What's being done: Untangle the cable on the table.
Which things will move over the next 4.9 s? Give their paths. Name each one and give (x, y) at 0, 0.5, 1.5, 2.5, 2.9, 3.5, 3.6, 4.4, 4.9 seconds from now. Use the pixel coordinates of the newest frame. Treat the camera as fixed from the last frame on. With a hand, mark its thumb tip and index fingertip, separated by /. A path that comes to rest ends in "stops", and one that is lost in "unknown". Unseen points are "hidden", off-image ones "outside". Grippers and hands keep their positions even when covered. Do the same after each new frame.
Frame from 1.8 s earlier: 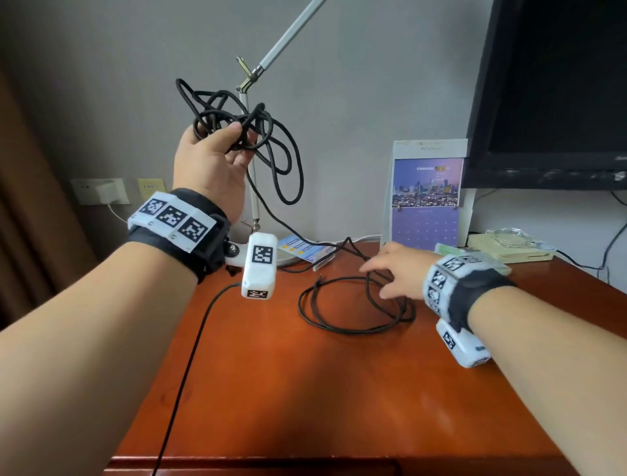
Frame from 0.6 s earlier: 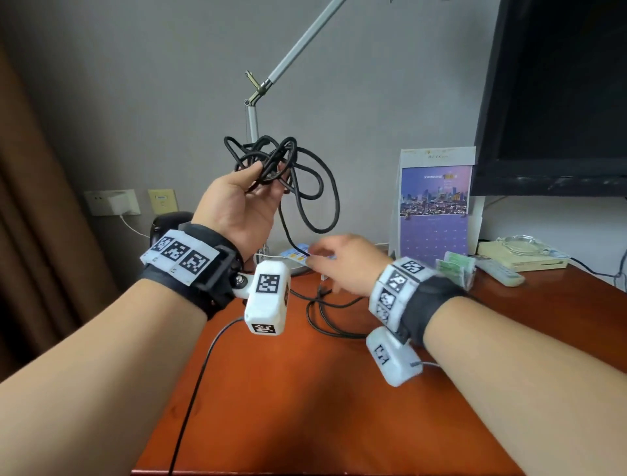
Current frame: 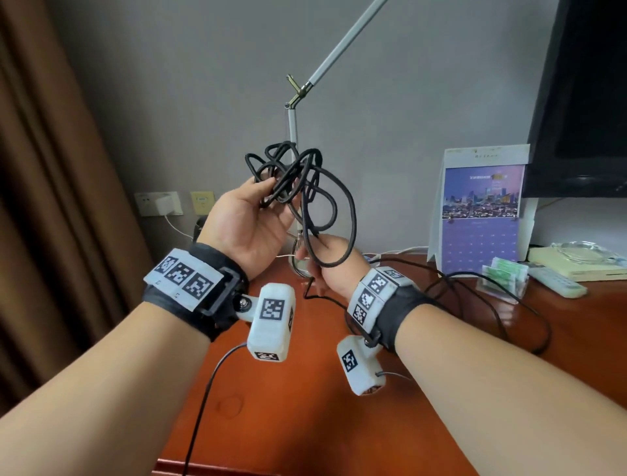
black cable: (297, 182) (323, 238) (330, 299) (348, 317) (363, 323) (369, 319) (383, 306) (389, 312) (355, 320)
left hand: (278, 184)/(280, 175) (309, 228)/(320, 214) (316, 247)/(318, 256) (342, 286)/(320, 294) (304, 293)/(324, 295) (241, 219)/(244, 203) (206, 242)/(211, 228) (246, 224)/(244, 247) (341, 272)/(333, 258)
right hand: (302, 235)/(297, 260) (320, 245)/(310, 251) (320, 266)/(327, 272) (352, 256)/(349, 274) (357, 264)/(362, 287) (378, 275)/(381, 289) (396, 272)/(398, 288) (398, 266)/(407, 280) (367, 272)/(371, 279)

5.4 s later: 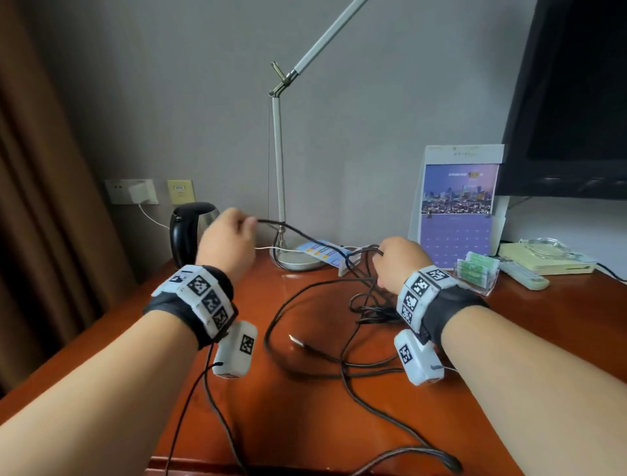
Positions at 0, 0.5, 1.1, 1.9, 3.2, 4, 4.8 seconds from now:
black cable: (367, 309) (356, 323) (380, 306) (375, 185) (436, 317) (413, 318) (384, 312)
left hand: (250, 217)/(248, 226) (269, 204)/(273, 217) (160, 226)/(158, 219) (319, 298)/(308, 262) (366, 369)/(375, 365) (286, 333)/(288, 331) (347, 293)/(333, 290)
right hand: (381, 258)/(383, 270) (363, 259)/(358, 271) (417, 246)/(404, 259) (475, 65)/(439, 79) (458, 351)/(483, 357) (438, 304)/(450, 327) (419, 272)/(413, 263)

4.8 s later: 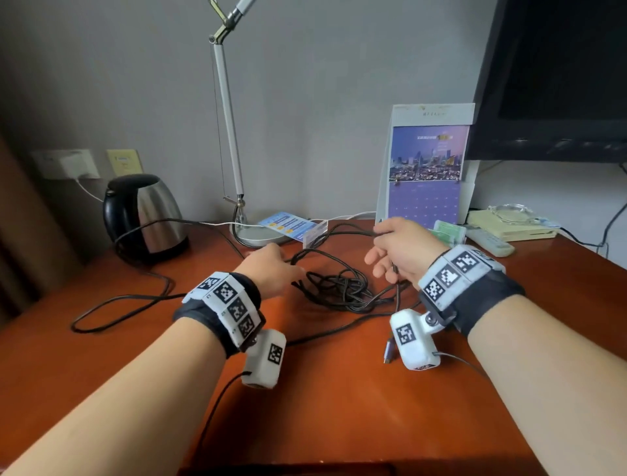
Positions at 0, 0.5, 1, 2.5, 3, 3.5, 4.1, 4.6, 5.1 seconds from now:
black cable: (345, 288) (343, 287) (333, 290) (294, 296) (311, 239) (317, 266) (331, 274) (333, 275) (292, 272)
left hand: (306, 269)/(290, 267) (301, 275)/(317, 259) (319, 263)/(331, 246) (256, 271)/(259, 278) (235, 327)/(247, 320) (256, 274)/(257, 270) (235, 224)/(243, 223) (242, 235)/(247, 233) (225, 339)/(249, 307)
right hand: (382, 244)/(377, 234) (366, 249)/(359, 257) (346, 269)/(318, 255) (320, 319)/(310, 296) (330, 252)/(332, 250) (329, 251)/(324, 244) (381, 72)/(369, 107) (330, 206)/(349, 210) (313, 304)/(313, 316)

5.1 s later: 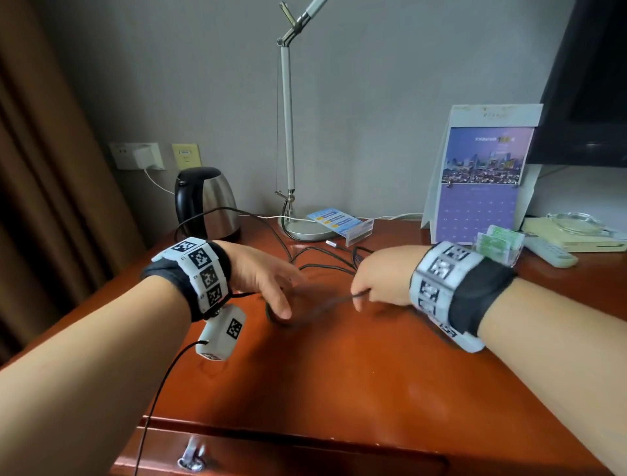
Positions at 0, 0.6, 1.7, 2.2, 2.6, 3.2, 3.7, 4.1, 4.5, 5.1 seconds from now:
black cable: (348, 265) (310, 276) (356, 273) (294, 256) (383, 268) (385, 270) (293, 244) (381, 277) (384, 277) (370, 274)
left hand: (287, 322)/(302, 295) (270, 301)/(278, 295) (280, 312)/(280, 296) (276, 268)/(284, 260) (273, 226)/(275, 221) (278, 240)/(279, 238) (249, 231)/(250, 228) (246, 255)/(240, 263) (252, 264)/(250, 276) (172, 235)/(175, 243)
right hand: (367, 298)/(366, 309) (329, 273)/(321, 258) (334, 194)/(322, 191) (300, 227)/(282, 227) (307, 319)/(322, 313) (279, 293)/(297, 285) (344, 292)/(336, 309) (409, 208)/(394, 214) (416, 159)/(407, 189) (389, 164)/(375, 170)

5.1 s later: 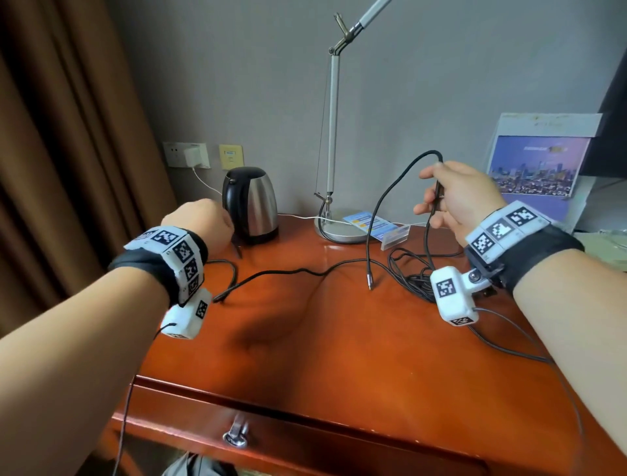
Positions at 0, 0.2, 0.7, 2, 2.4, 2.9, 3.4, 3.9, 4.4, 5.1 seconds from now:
black cable: (411, 277) (420, 279) (447, 285) (428, 238) (405, 235) (399, 231) (356, 209) (397, 223) (403, 225) (409, 231)
left hand: (225, 228)/(226, 236) (265, 247)/(265, 253) (421, 279)/(404, 258) (425, 259)/(417, 262) (408, 244)/(410, 250) (399, 238)/(399, 236) (352, 210)/(379, 209) (395, 231)/(402, 232) (412, 244)/(407, 238) (405, 238)/(405, 240)
right hand: (437, 170)/(423, 176) (418, 184)/(410, 194) (536, 154)/(544, 156) (460, 319)/(499, 310) (484, 156)/(470, 185) (495, 178)/(487, 182) (387, 257)/(382, 243) (417, 242)/(413, 243) (414, 250)/(406, 245) (405, 250)/(419, 251)

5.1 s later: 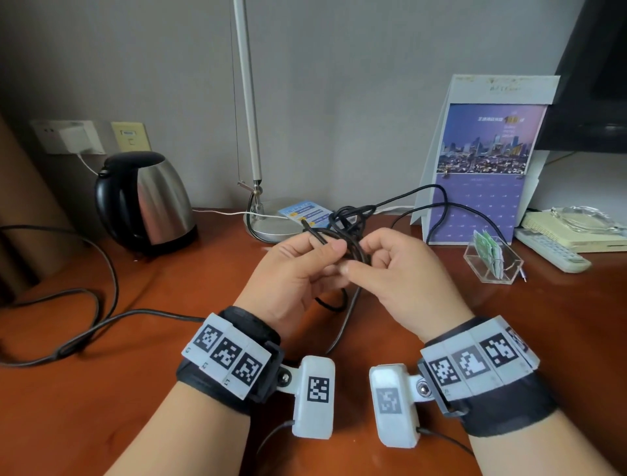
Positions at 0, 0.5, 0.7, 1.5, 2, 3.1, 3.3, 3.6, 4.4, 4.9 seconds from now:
black cable: (345, 236) (333, 259) (334, 268) (355, 251) (361, 255) (352, 272) (346, 272) (343, 273) (348, 274) (348, 275)
left hand: (340, 246)/(341, 247) (247, 203)/(261, 217) (311, 218)/(319, 218) (354, 257)/(359, 247) (344, 243)/(343, 244) (261, 210)/(265, 215) (341, 236)/(347, 237) (290, 213)/(294, 212) (253, 209)/(251, 216) (245, 210)/(243, 217)
right hand: (341, 262)/(360, 262) (362, 251)/(367, 267) (350, 257)/(354, 275) (361, 238)/(358, 254) (368, 234)/(362, 243) (368, 239)/(362, 254) (359, 238)/(356, 255) (360, 240)/(354, 254) (369, 236)/(367, 255) (371, 235)/(364, 249)

